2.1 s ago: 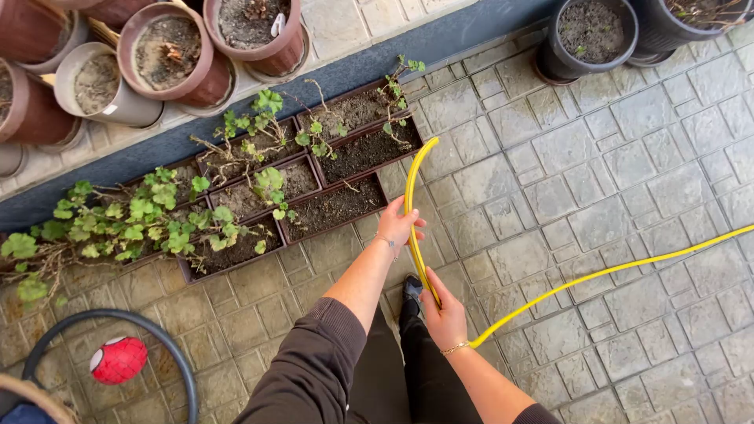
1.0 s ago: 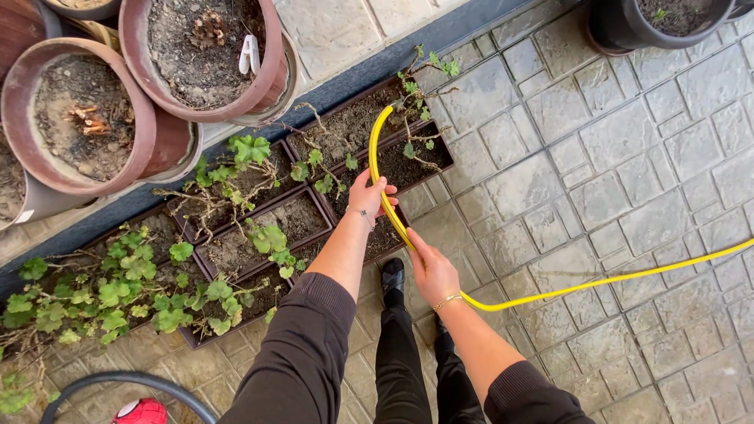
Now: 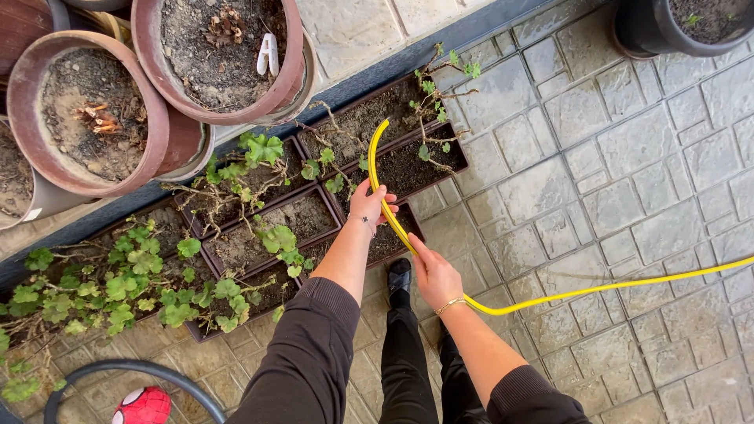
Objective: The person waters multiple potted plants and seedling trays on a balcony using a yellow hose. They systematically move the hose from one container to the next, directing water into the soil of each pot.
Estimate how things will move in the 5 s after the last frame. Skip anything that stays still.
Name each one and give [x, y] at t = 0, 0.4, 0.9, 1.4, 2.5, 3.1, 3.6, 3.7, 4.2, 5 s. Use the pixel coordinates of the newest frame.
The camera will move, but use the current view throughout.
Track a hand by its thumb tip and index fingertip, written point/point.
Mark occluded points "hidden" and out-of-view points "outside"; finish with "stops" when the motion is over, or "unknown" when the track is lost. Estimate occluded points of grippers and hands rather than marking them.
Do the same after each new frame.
yellow garden hose: [397, 227] [395, 230] [390, 234] [391, 239] [374, 250] [375, 253] [381, 254] [384, 255] [404, 252] [407, 257]
left hand: [382, 185]/[368, 181] [376, 190]/[360, 188] [369, 197]/[352, 196] [366, 202]/[349, 203] [347, 216]/[333, 218] [350, 220]/[335, 222] [357, 218]/[341, 220] [359, 218]/[343, 219] [383, 209]/[368, 206] [389, 211]/[375, 205]
right hand: [415, 259]/[409, 236] [415, 261]/[407, 237] [411, 263]/[403, 240] [412, 265]/[403, 243] [397, 272]/[387, 251] [398, 277]/[388, 257] [405, 279]/[396, 257] [407, 280]/[398, 258] [423, 282]/[417, 258] [423, 287]/[419, 264]

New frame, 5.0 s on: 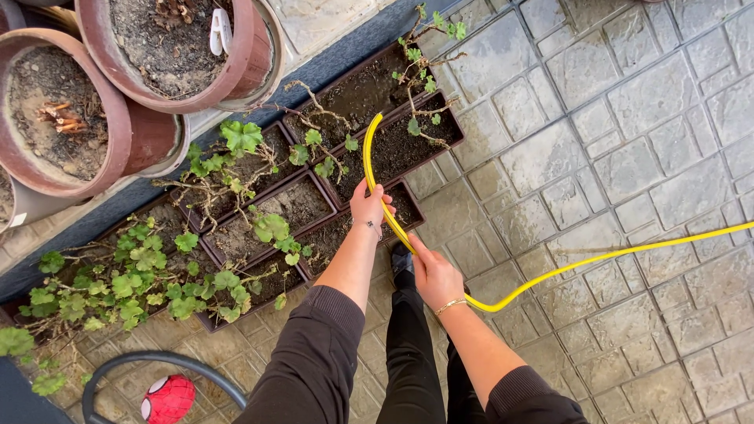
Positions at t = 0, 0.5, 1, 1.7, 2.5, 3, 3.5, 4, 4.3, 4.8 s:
yellow garden hose: [398, 231] [396, 249] [396, 254] [393, 265] [379, 290] [376, 290] [383, 269] [400, 220] [408, 203] [417, 198]
left hand: [378, 185]/[366, 182] [383, 205]/[372, 201] [387, 211]/[376, 207] [381, 226]/[371, 223] [355, 256]/[346, 256] [354, 256]/[346, 255] [365, 231]/[355, 229] [383, 178]/[370, 176] [392, 165]/[380, 163] [401, 155]/[388, 153]
right hand: [414, 260]/[408, 236] [412, 280]/[408, 256] [408, 286]/[404, 263] [409, 297]/[404, 275] [396, 312]/[387, 293] [393, 314]/[383, 294] [401, 299]/[394, 278] [419, 248]/[412, 225] [427, 233]/[423, 209] [434, 224]/[430, 201]

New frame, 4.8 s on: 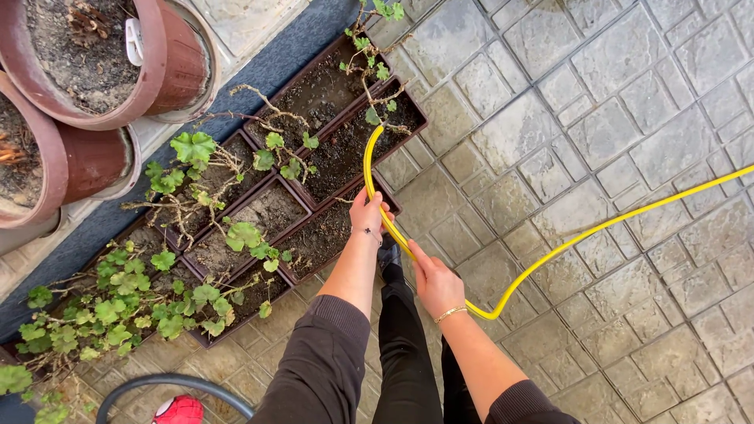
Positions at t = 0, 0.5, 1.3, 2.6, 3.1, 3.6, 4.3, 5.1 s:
yellow garden hose: [397, 237] [405, 239] [389, 284] [395, 343] [404, 339] [406, 339] [403, 354] [395, 368]
left hand: [378, 193]/[366, 190] [386, 190]/[373, 186] [370, 250]/[360, 246] [386, 313]/[380, 306] [396, 305]/[389, 298] [400, 308]/[393, 302] [392, 330]/[386, 326] [379, 345]/[373, 342]
right hand: [415, 266]/[408, 243] [417, 267]/[416, 243] [399, 305]/[396, 285] [400, 371]/[394, 350] [406, 363]/[400, 343] [407, 365]/[401, 346] [411, 378]/[403, 361] [402, 388]/[392, 372]

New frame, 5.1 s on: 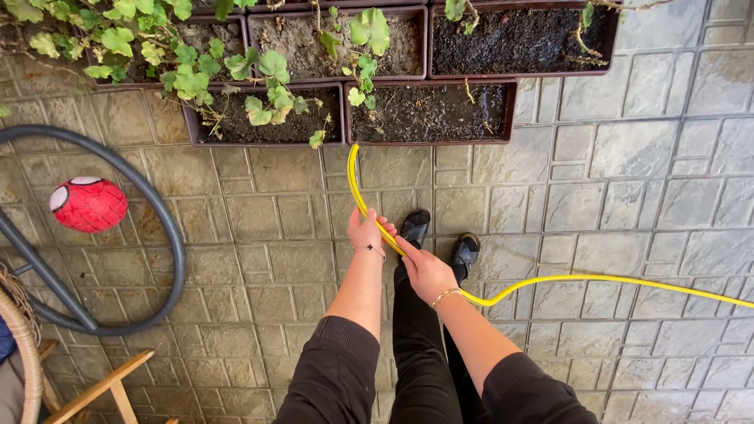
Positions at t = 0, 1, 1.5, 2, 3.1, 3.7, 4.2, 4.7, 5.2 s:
yellow garden hose: [390, 240] [430, 233] [464, 210] [472, 159] [304, 56] [260, 61] [201, 43] [199, 44] [228, 29]
left hand: [371, 211]/[357, 208] [415, 195]/[399, 191] [440, 167]/[418, 161] [449, 112]/[422, 109] [289, 1]/[279, 17] [243, 10]/[240, 27] outside/[176, 8] [168, 5]/[178, 21] outside/[217, 12]
right hand: [406, 259]/[398, 238] [445, 259]/[439, 233] [490, 247]/[481, 214] [504, 193]/[492, 158] [305, 72]/[303, 42] [261, 74]/[254, 43] [203, 54]/[192, 24] [200, 52]/[192, 31] [218, 28]/[212, 7]

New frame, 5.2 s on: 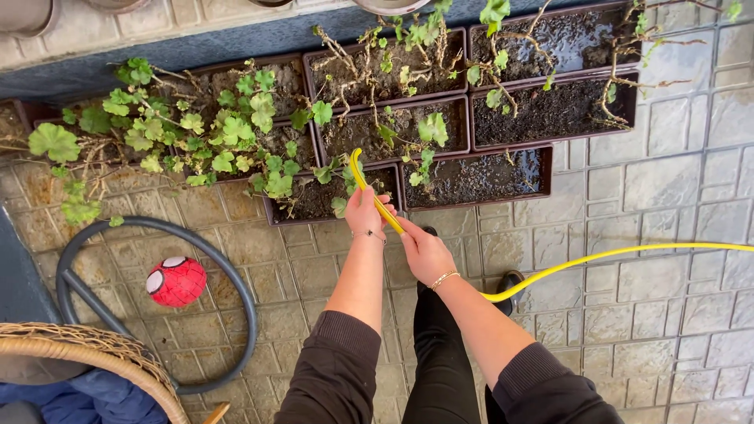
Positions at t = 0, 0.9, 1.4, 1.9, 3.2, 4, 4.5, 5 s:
yellow garden hose: [388, 217] [436, 210] [444, 208] [449, 203] [464, 169] [456, 182] [452, 184] [445, 188]
left hand: [369, 187]/[361, 189] [414, 174]/[404, 172] [430, 177]/[412, 173] [440, 178]/[420, 171] [460, 165]/[446, 152] [452, 179]/[434, 168] [446, 181]/[428, 171] [442, 186]/[424, 177]
right hand: [405, 237]/[395, 219] [456, 232]/[448, 210] [463, 232]/[458, 209] [464, 222]/[461, 199] [476, 189]/[473, 163] [474, 205]/[467, 177] [471, 206]/[462, 178] [467, 211]/[456, 186]

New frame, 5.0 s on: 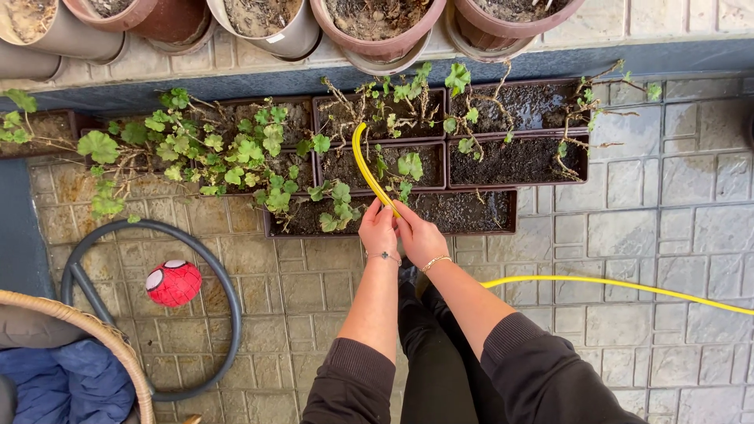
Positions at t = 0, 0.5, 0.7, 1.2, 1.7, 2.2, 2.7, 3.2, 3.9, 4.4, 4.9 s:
yellow garden hose: [389, 205] [353, 199] [330, 195] [285, 192] [266, 196] [273, 213] [300, 262] [306, 317] [286, 326] [285, 323] [309, 326]
left hand: [390, 205]/[379, 198] [357, 196]/[350, 194] [335, 191]/[330, 189] [291, 190]/[289, 188] [275, 194]/[275, 193] [280, 213]/[279, 210] [307, 258]/[304, 254] [312, 311]/[309, 306] [288, 317]/[287, 315] [288, 316]/[287, 313] [314, 317]/[313, 313]
right hand: [399, 222]/[393, 202] [355, 214]/[350, 195] [330, 208]/[325, 190] [283, 205]/[280, 188] [264, 210]/[262, 193] [274, 229]/[272, 213] [303, 283]/[299, 264] [307, 341]/[301, 323] [286, 342]/[281, 326] [287, 338]/[282, 324] [308, 347]/[302, 330]

